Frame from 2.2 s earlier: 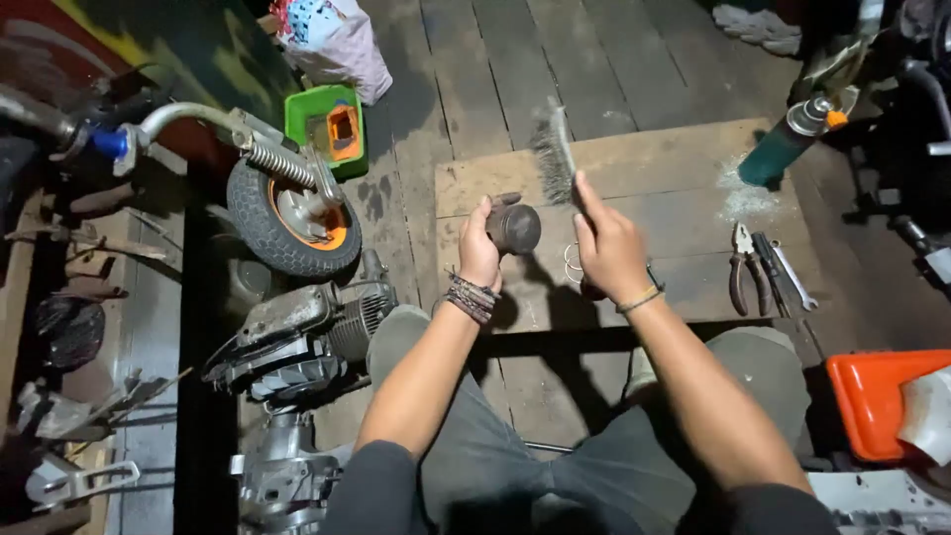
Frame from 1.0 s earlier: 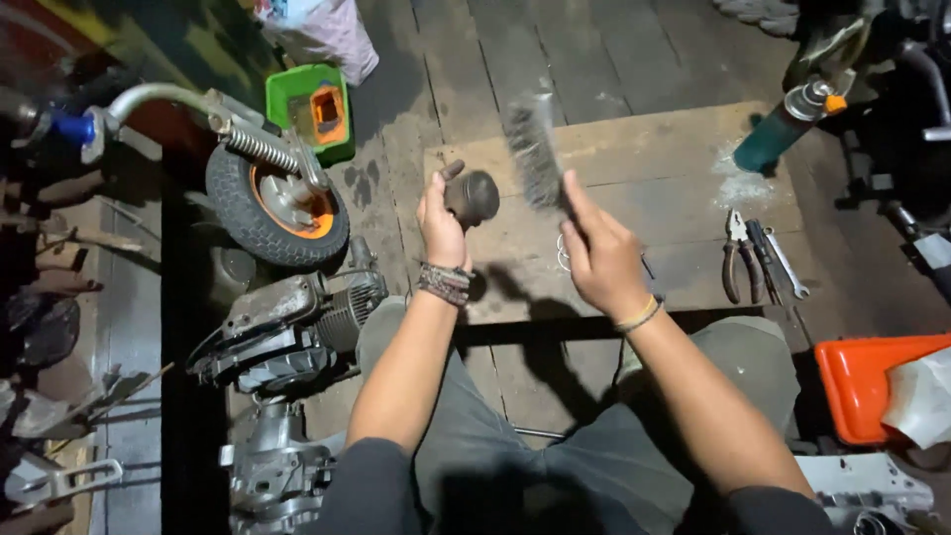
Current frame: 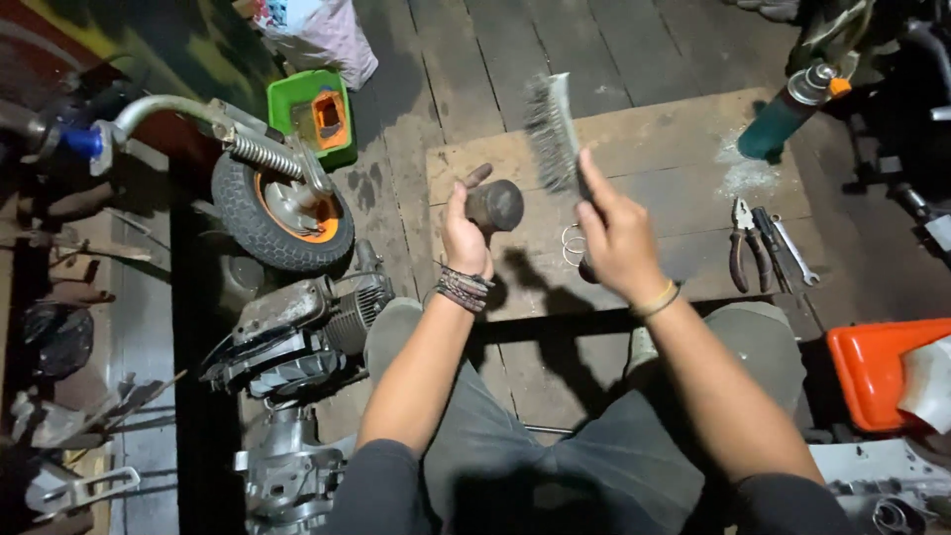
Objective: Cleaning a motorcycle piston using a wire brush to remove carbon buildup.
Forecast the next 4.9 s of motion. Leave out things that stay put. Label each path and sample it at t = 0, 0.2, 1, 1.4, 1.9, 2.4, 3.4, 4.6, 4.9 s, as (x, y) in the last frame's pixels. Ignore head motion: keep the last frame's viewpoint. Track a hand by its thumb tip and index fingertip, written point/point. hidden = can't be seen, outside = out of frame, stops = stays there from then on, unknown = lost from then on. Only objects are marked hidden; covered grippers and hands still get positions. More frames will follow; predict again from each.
wire brush: (568, 152) (548, 154) (573, 155) (569, 156) (560, 169) (538, 172) (541, 181) (523, 193) (568, 157)
right hand: (588, 208)/(583, 156) (571, 207)/(561, 159) (592, 207)/(587, 155) (589, 209)/(584, 160) (585, 225)/(575, 178) (568, 219)/(552, 179) (567, 227)/(554, 185) (557, 234)/(542, 196) (587, 215)/(584, 167)

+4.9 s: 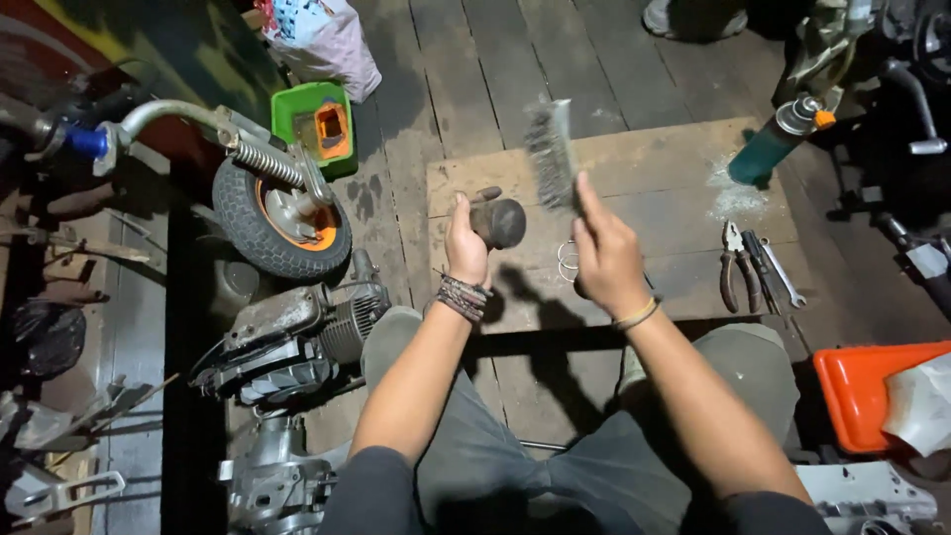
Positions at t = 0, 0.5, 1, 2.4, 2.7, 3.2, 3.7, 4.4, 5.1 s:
wire brush: (565, 169) (523, 202) (552, 171) (551, 168) (521, 205) (564, 164) (559, 173) (560, 166) (558, 164)
right hand: (582, 226)/(580, 180) (556, 242)/(542, 206) (573, 222)/(565, 177) (569, 221)/(561, 177) (552, 241)/(536, 206) (580, 213)/(574, 168) (575, 225)/(570, 179) (578, 217)/(574, 170) (577, 215)/(571, 169)

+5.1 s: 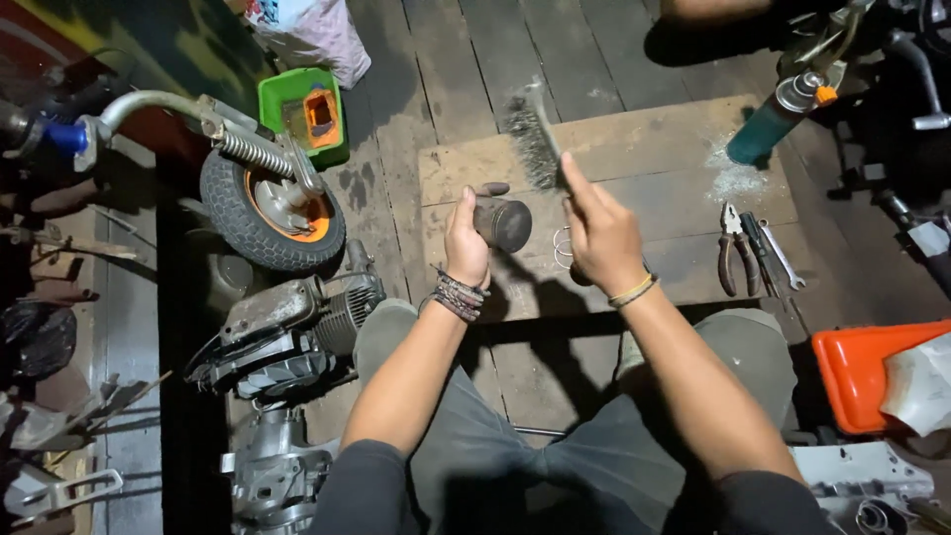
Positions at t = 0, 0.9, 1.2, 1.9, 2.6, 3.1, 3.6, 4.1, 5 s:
dark carbon-coated piston: (504, 223) (494, 209) (493, 212) (494, 212) (486, 213) (485, 214) (494, 216) stops
wire brush: (551, 153) (534, 176) (548, 157) (553, 157) (546, 164) (517, 193) (542, 163) (553, 160) (515, 190)
left hand: (465, 188)/(496, 184) (457, 181)/(482, 175) (453, 181)/(479, 177) (456, 185)/(484, 179) (446, 186)/(475, 177) (446, 183)/(469, 175) (458, 184)/(484, 177) (450, 186)/(481, 178) (458, 185)/(479, 180)
right hand: (573, 204)/(565, 158) (558, 221)/(546, 178) (568, 208)/(559, 160) (572, 207)/(564, 162) (568, 212)/(557, 168) (550, 233)/(533, 195) (564, 212)/(554, 167) (574, 215)/(567, 168) (542, 229)/(529, 192)

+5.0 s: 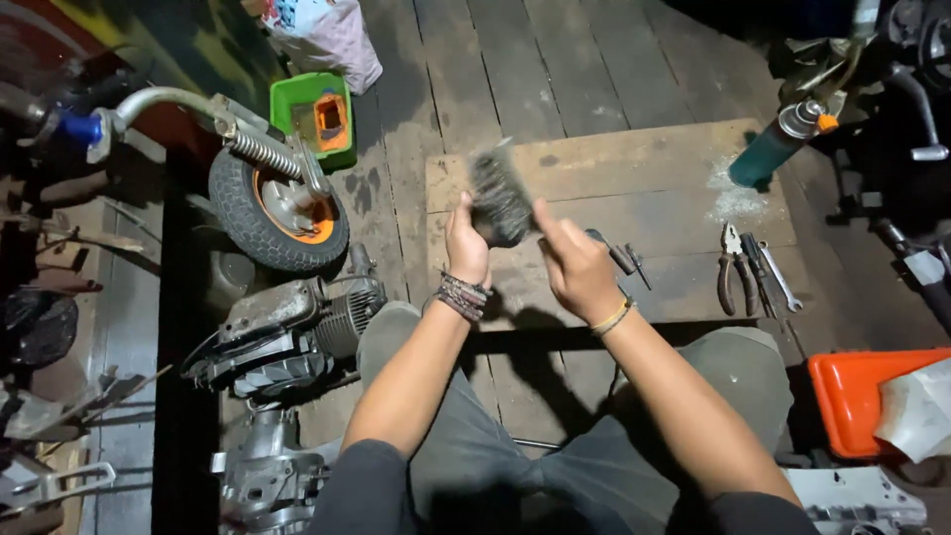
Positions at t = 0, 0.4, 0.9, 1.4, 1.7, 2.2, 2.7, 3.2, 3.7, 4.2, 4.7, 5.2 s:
wire brush: (519, 201) (529, 193) (552, 172) (545, 182) (558, 171) (526, 200) (514, 204) (552, 171) (556, 174) (515, 206) (546, 176) (561, 174)
right hand: (543, 240)/(532, 203) (551, 236)/(544, 196) (572, 222)/(565, 178) (565, 231)/(558, 188) (576, 218)/(570, 174) (553, 244)/(540, 203) (547, 242)/(529, 206) (573, 220)/(565, 175) (573, 222)/(567, 179) (543, 244)/(525, 209) (568, 222)/(558, 180) (584, 221)/(572, 177)

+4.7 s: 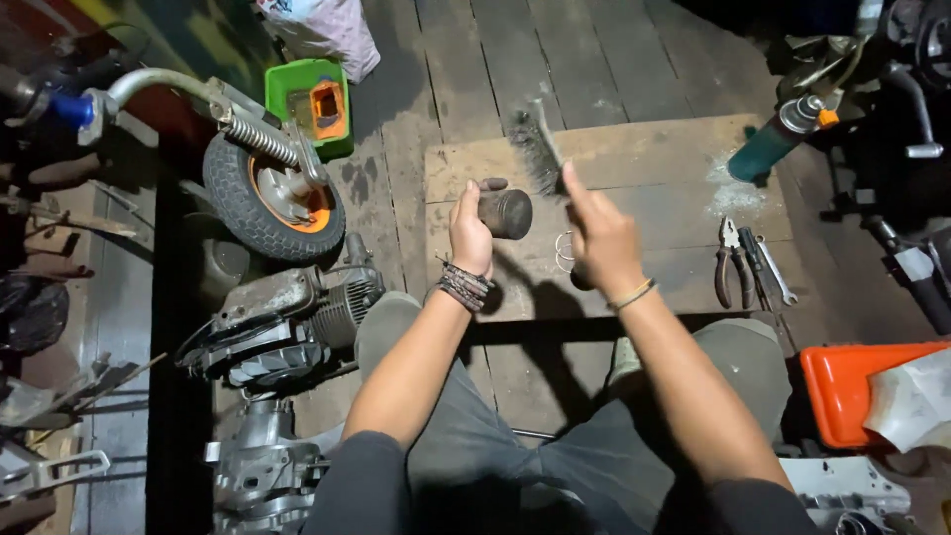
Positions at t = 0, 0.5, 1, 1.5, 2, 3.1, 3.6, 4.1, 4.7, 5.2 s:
wire brush: (551, 163) (567, 161) (548, 179) (526, 190) (545, 165) (557, 159) (566, 155) (524, 194) (558, 154) (536, 182)
left hand: (469, 181)/(498, 179) (467, 178)/(501, 176) (462, 179)/(492, 174) (466, 181)/(485, 179) (456, 181)/(478, 174) (474, 184)/(503, 182) (460, 183)/(485, 180) (460, 187)/(484, 185) (465, 181)/(492, 177) (457, 184)/(480, 177)
right hand: (573, 210)/(564, 167) (589, 209)/(578, 165) (571, 225)/(560, 181) (554, 226)/(540, 190) (571, 215)/(557, 173) (578, 209)/(567, 168) (585, 207)/(577, 160) (557, 233)/(537, 197) (577, 206)/(571, 159) (559, 226)/(548, 185)

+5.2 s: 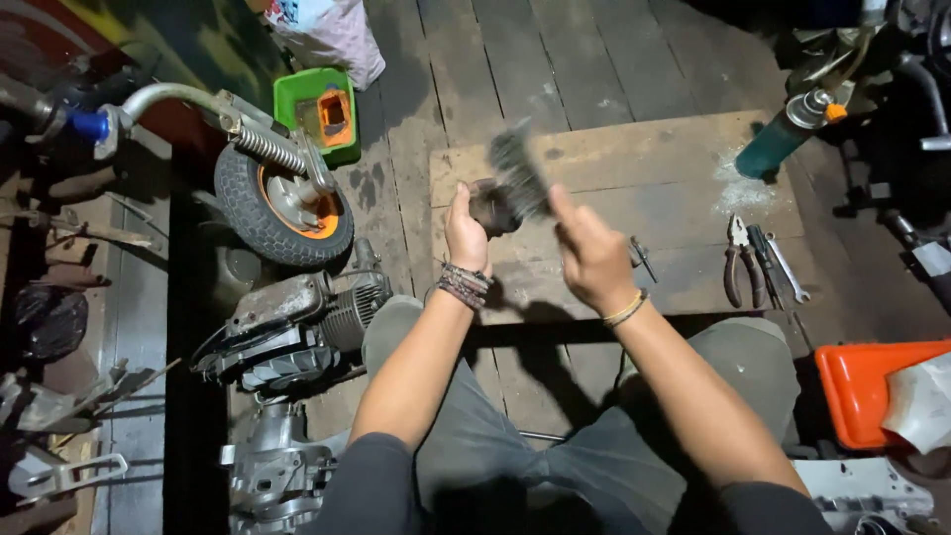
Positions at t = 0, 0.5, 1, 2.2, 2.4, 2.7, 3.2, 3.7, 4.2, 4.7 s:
dark carbon-coated piston: (495, 210) (503, 212) (503, 205) (514, 219) stops
wire brush: (538, 184) (536, 180) (552, 150) (534, 185) (564, 155) (563, 153) (567, 156) (524, 198) (551, 163) (575, 153)
left hand: (460, 187)/(484, 180) (470, 185)/(496, 181) (471, 172)/(492, 171) (478, 191)/(503, 194) (472, 185)/(504, 184) (481, 185)/(511, 186) (476, 185)/(506, 182) (474, 187)/(497, 183) (476, 187)/(501, 184) (479, 181)/(503, 179)
right hand: (561, 227)/(549, 187) (558, 221)/(547, 183) (577, 200)/(566, 154) (558, 222)/(544, 186) (581, 205)/(577, 160) (581, 199)/(576, 157) (579, 203)/(581, 160) (550, 234)/(538, 200) (566, 210)/(562, 168) (591, 202)/(588, 156)

